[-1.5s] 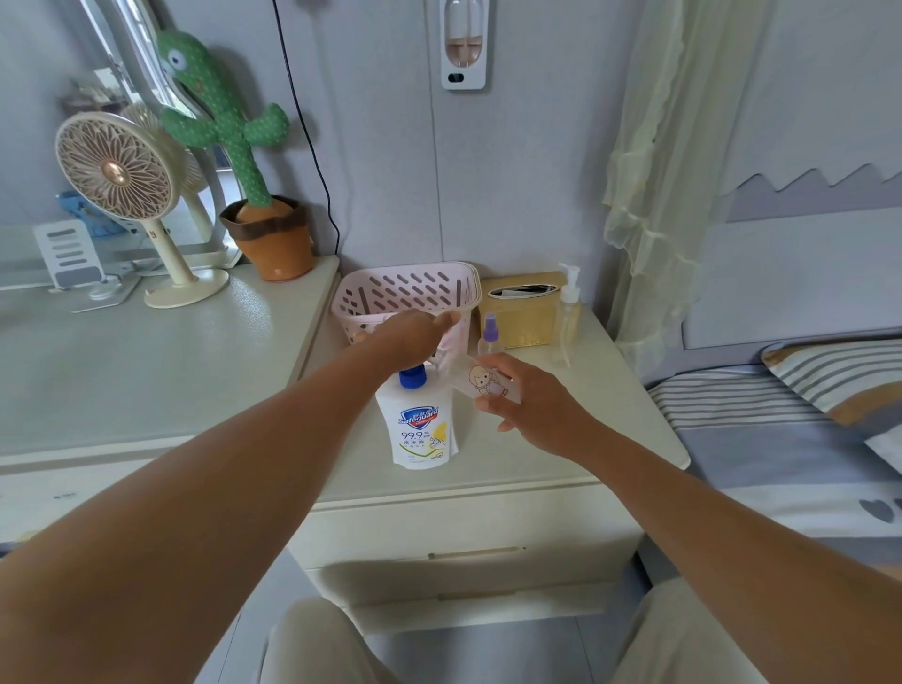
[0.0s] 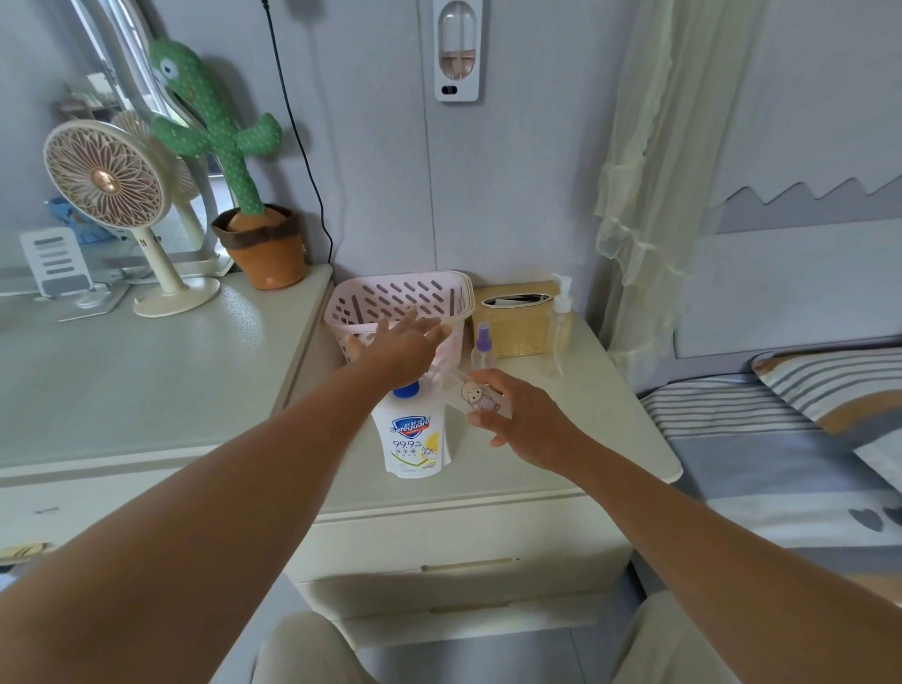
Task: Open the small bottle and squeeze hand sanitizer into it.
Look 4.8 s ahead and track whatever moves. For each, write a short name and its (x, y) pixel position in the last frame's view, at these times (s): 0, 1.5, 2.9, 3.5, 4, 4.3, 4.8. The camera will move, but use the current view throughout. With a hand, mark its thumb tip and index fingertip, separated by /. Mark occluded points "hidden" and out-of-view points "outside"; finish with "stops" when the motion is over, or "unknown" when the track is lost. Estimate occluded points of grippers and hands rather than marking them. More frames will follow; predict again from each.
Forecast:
left hand: (428, 334)/(437, 311) (449, 320)/(439, 297) stops

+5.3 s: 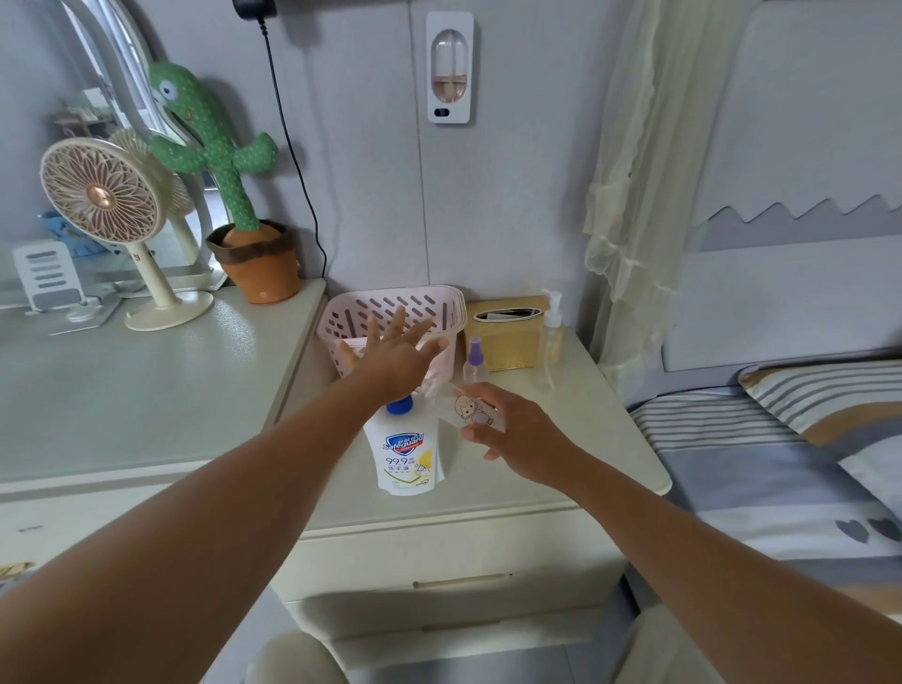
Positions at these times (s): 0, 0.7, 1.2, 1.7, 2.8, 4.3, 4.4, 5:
left hand: (441, 336)/(430, 315) (443, 334)/(433, 315) (436, 346)/(436, 326) (440, 340)/(430, 330) (445, 337)/(436, 318) (441, 342)/(433, 330) stops

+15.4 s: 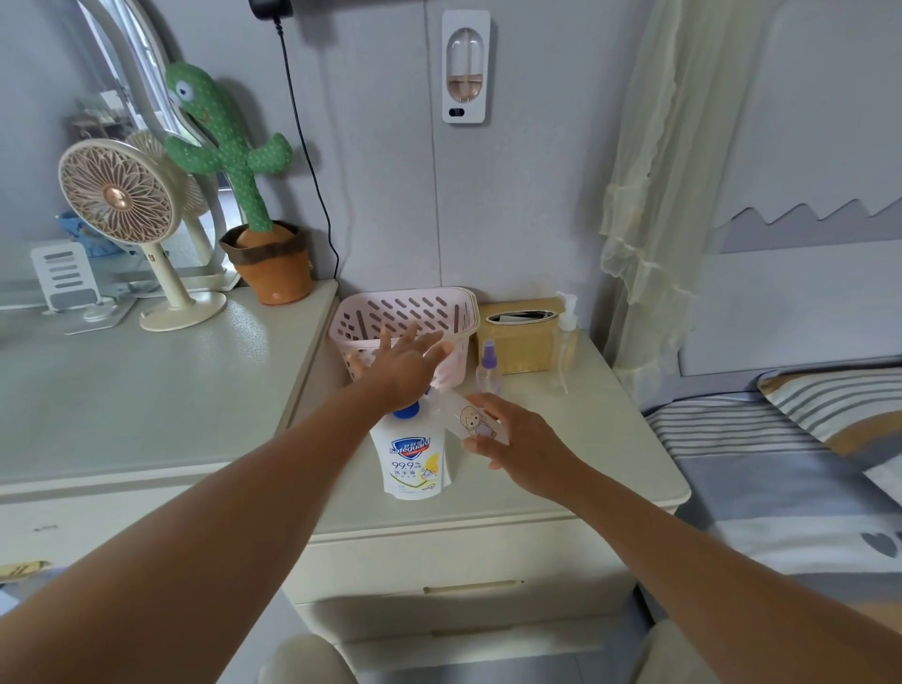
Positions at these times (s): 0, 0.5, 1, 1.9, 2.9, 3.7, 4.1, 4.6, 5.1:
left hand: (451, 341)/(442, 334) (448, 340)/(445, 330) (444, 337)/(440, 330) (442, 343)/(441, 331) (431, 352)/(439, 331) (432, 347)/(441, 328) (431, 352)/(440, 332) (433, 354)/(441, 338) (431, 346)/(439, 329)

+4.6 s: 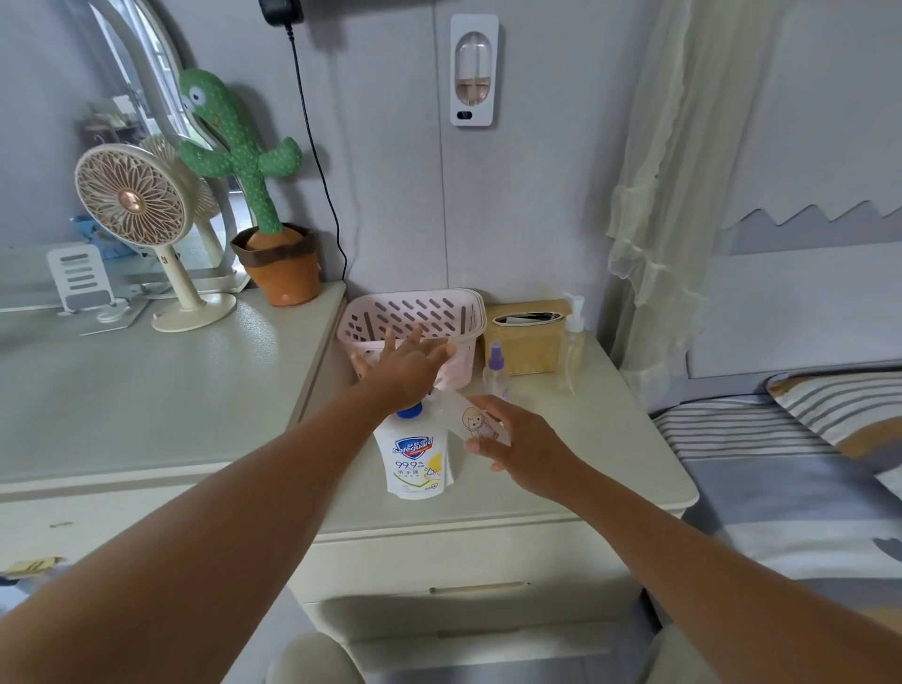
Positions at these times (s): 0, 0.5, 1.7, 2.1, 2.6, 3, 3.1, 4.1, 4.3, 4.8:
small clear bottle with bear sticker: (474, 419) (472, 415) (470, 411) (467, 411) (466, 413) (464, 411) (462, 411) (493, 387) (509, 379) (514, 393)
white hand sanitizer bottle with blue pump: (413, 450) (413, 449) (411, 446) (410, 443) (410, 440) (408, 439) (407, 438) (385, 427) stops
left hand: (443, 355)/(450, 338) (441, 347)/(448, 330) (440, 345)/(450, 329) (434, 347)/(444, 334) (441, 344)/(447, 336) (445, 341)/(443, 338) (441, 344)/(442, 339) (446, 299)/(439, 300) (489, 322)/(482, 343) (526, 378)/(518, 382)
right hand: (467, 436)/(465, 395) (465, 432)/(466, 389) (464, 430)/(462, 388) (462, 428)/(458, 388) (458, 428)/(459, 389) (456, 425)/(453, 387) (455, 426)/(452, 386) (480, 406)/(490, 368) (497, 395)/(523, 346) (504, 413)/(527, 367)

